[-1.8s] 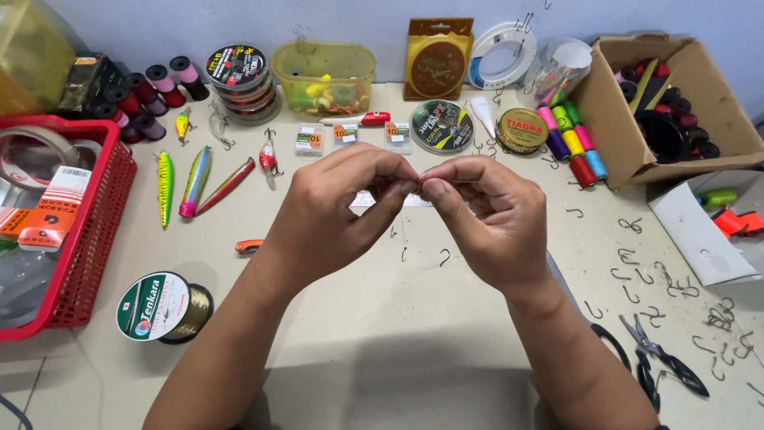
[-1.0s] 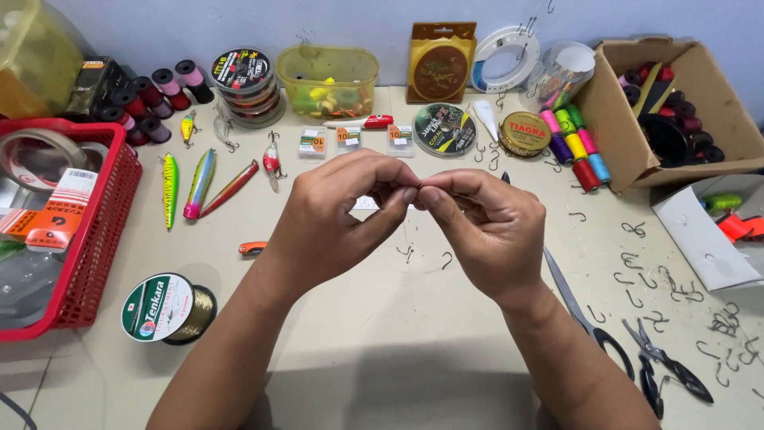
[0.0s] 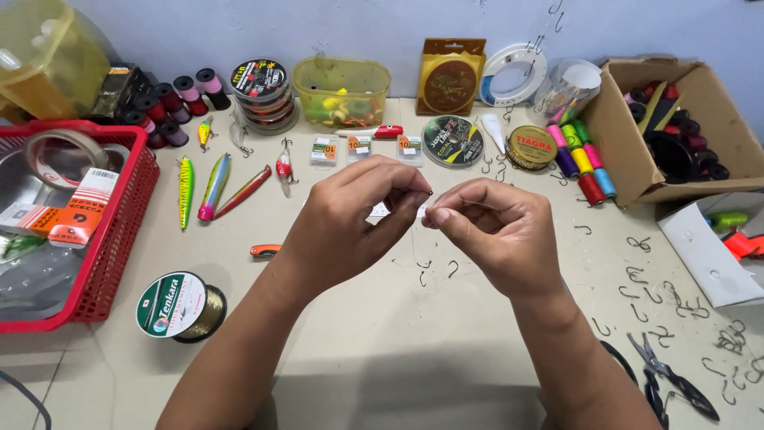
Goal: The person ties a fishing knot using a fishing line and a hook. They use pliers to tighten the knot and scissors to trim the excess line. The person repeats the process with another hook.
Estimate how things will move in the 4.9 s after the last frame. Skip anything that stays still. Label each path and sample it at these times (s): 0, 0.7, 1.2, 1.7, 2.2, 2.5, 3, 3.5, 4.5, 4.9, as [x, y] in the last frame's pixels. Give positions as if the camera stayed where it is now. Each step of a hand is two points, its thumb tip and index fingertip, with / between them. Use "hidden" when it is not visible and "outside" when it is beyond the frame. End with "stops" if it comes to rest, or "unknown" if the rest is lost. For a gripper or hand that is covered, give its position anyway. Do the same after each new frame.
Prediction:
left hand: [418, 193]/[415, 198] [412, 190]/[411, 196] [422, 193]/[419, 200] [423, 197]/[420, 202] [423, 196]/[425, 204] [429, 202]/[436, 194] [437, 197]/[438, 184] [424, 186]/[417, 198] [423, 192]/[416, 197] [416, 188]/[411, 197]
right hand: [433, 212]/[436, 216] [443, 212]/[436, 202] [439, 201]/[443, 199] [450, 203]/[450, 208] [442, 208]/[440, 204] [446, 201]/[447, 206] [444, 201]/[446, 204] [441, 200]/[443, 204] [435, 201]/[442, 208] [435, 206]/[435, 206]

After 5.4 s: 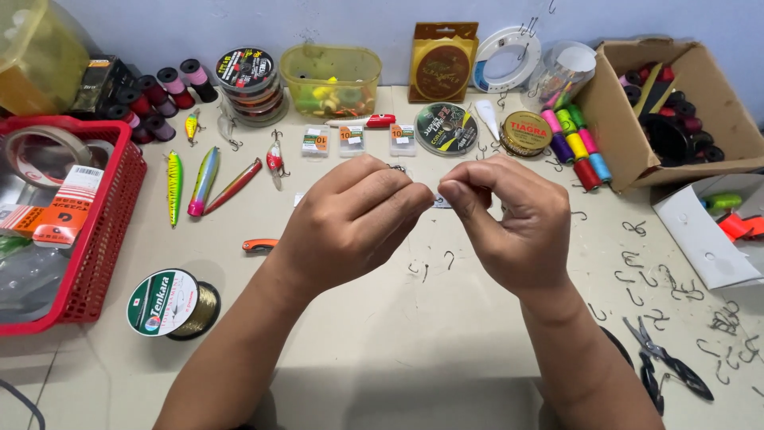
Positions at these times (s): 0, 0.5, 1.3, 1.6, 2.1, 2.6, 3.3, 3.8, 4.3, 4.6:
black fishing hook: [433, 196] [435, 198] [416, 173] [418, 175] [422, 181] [434, 195] [423, 184] [418, 176] [422, 180] [431, 189]
thin fishing line with tied hooks: [417, 251] [408, 249] [403, 229] [411, 244] [405, 234] [416, 246] [411, 248] [402, 231] [403, 234] [417, 239]
left hand: [419, 196]/[423, 197] [415, 196]/[423, 195] [397, 177]/[408, 172] [402, 175]/[407, 175] [404, 179]/[412, 178] [410, 184]/[419, 188] [399, 177]/[415, 178] [398, 174]/[408, 174] [401, 176]/[412, 179] [408, 180]/[417, 182]
right hand: [441, 181]/[446, 193] [443, 196]/[441, 205] [417, 201]/[409, 192] [419, 197]/[425, 192] [417, 190]/[425, 192] [447, 169]/[448, 183] [423, 196]/[426, 193] [421, 190]/[420, 181] [420, 194]/[423, 195] [453, 179]/[447, 191]

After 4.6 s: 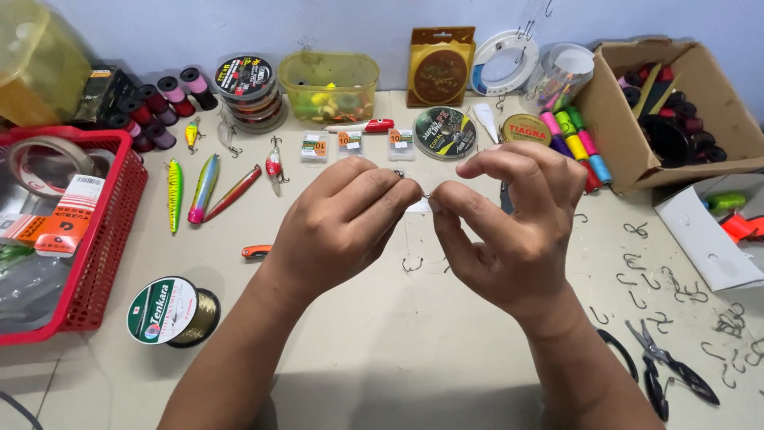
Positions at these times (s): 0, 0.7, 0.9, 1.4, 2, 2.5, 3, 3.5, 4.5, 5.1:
black fishing hook: [425, 196] [427, 202] [423, 197] [412, 179] [424, 191] [437, 210] [423, 199] [404, 173] [421, 186] [441, 210]
thin fishing line with tied hooks: [412, 246] [411, 255] [407, 259] [403, 234] [403, 248] [423, 264] [408, 259] [400, 238] [411, 253] [419, 254]
left hand: [402, 188]/[411, 189] [406, 198]/[414, 197] [397, 193]/[412, 190] [390, 175]/[398, 179] [401, 186]/[409, 192] [416, 201]/[423, 202] [398, 190]/[413, 194] [380, 167]/[392, 178] [401, 183]/[405, 188] [426, 202]/[422, 199]
right hand: [447, 186]/[441, 197] [423, 198]/[426, 200] [418, 207]/[426, 200] [420, 194]/[418, 183] [432, 197]/[431, 202] [452, 180]/[451, 194] [424, 203]/[432, 198] [418, 205]/[415, 193] [424, 196]/[428, 200] [458, 177]/[452, 193]

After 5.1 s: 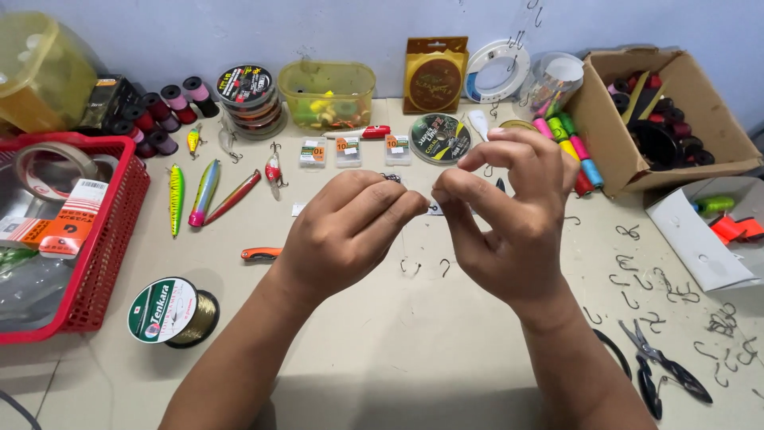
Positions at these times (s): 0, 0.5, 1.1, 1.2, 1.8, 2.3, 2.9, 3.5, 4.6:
black fishing hook: [431, 207] [427, 205] [405, 176] [400, 172] [413, 182] [414, 184] [421, 192] [420, 194] [438, 205]
thin fishing line with tied hooks: [411, 250] [405, 257] [401, 252] [397, 247] [399, 246] [403, 238] [401, 247] [399, 260] [423, 268]
left hand: [417, 199]/[412, 197] [408, 200]/[413, 197] [385, 168]/[392, 171] [381, 165]/[391, 169] [388, 177]/[400, 183] [392, 179]/[397, 190] [407, 190]/[409, 191] [407, 199]/[411, 205] [425, 200]/[435, 199]
right hand: [447, 176]/[441, 191] [428, 194]/[428, 194] [435, 181]/[436, 158] [438, 182]/[441, 166] [407, 191]/[410, 186] [431, 183]/[421, 198] [429, 184]/[432, 194] [429, 203]/[427, 190] [459, 197]/[448, 214]

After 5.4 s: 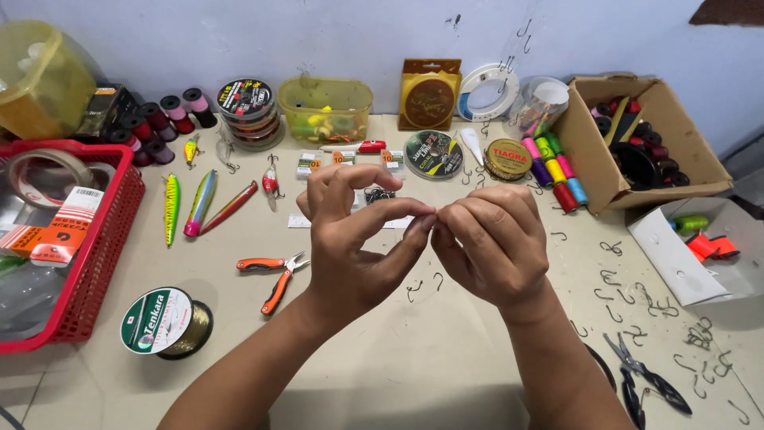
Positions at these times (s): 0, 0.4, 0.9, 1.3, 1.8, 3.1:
black fishing hook: [434, 213] [425, 202] [422, 201] [420, 201] [419, 202] [430, 208]
right hand: [442, 207]/[438, 214] [437, 217]/[448, 211] [433, 215]/[444, 211] [431, 220]/[441, 211] [431, 220]/[440, 213] [434, 214]/[443, 214]

